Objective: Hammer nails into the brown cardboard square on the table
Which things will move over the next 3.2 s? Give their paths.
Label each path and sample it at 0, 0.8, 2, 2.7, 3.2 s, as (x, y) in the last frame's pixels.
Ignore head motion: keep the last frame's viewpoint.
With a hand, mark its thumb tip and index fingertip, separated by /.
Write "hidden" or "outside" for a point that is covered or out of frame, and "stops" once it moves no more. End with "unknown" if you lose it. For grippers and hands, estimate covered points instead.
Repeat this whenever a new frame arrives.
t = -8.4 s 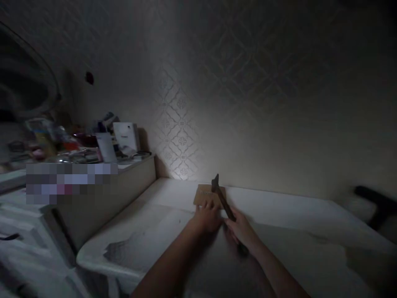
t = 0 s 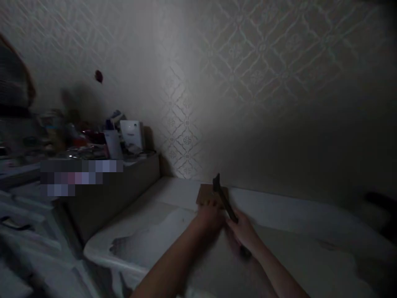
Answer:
left hand: (226, 217)/(224, 208) (217, 211)/(215, 208) (220, 214)/(216, 204) (225, 213)/(220, 198) (223, 211)/(217, 197)

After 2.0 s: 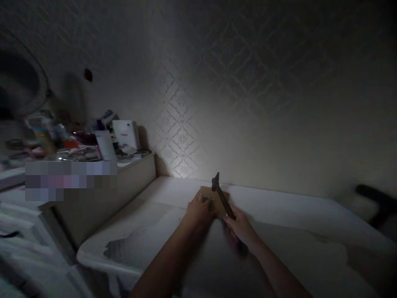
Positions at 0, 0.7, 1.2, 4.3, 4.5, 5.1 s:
left hand: (217, 212)/(212, 202) (221, 211)/(217, 196) (220, 209)/(214, 196) (223, 211)/(213, 196) (224, 219)/(215, 200) (220, 210)/(213, 200)

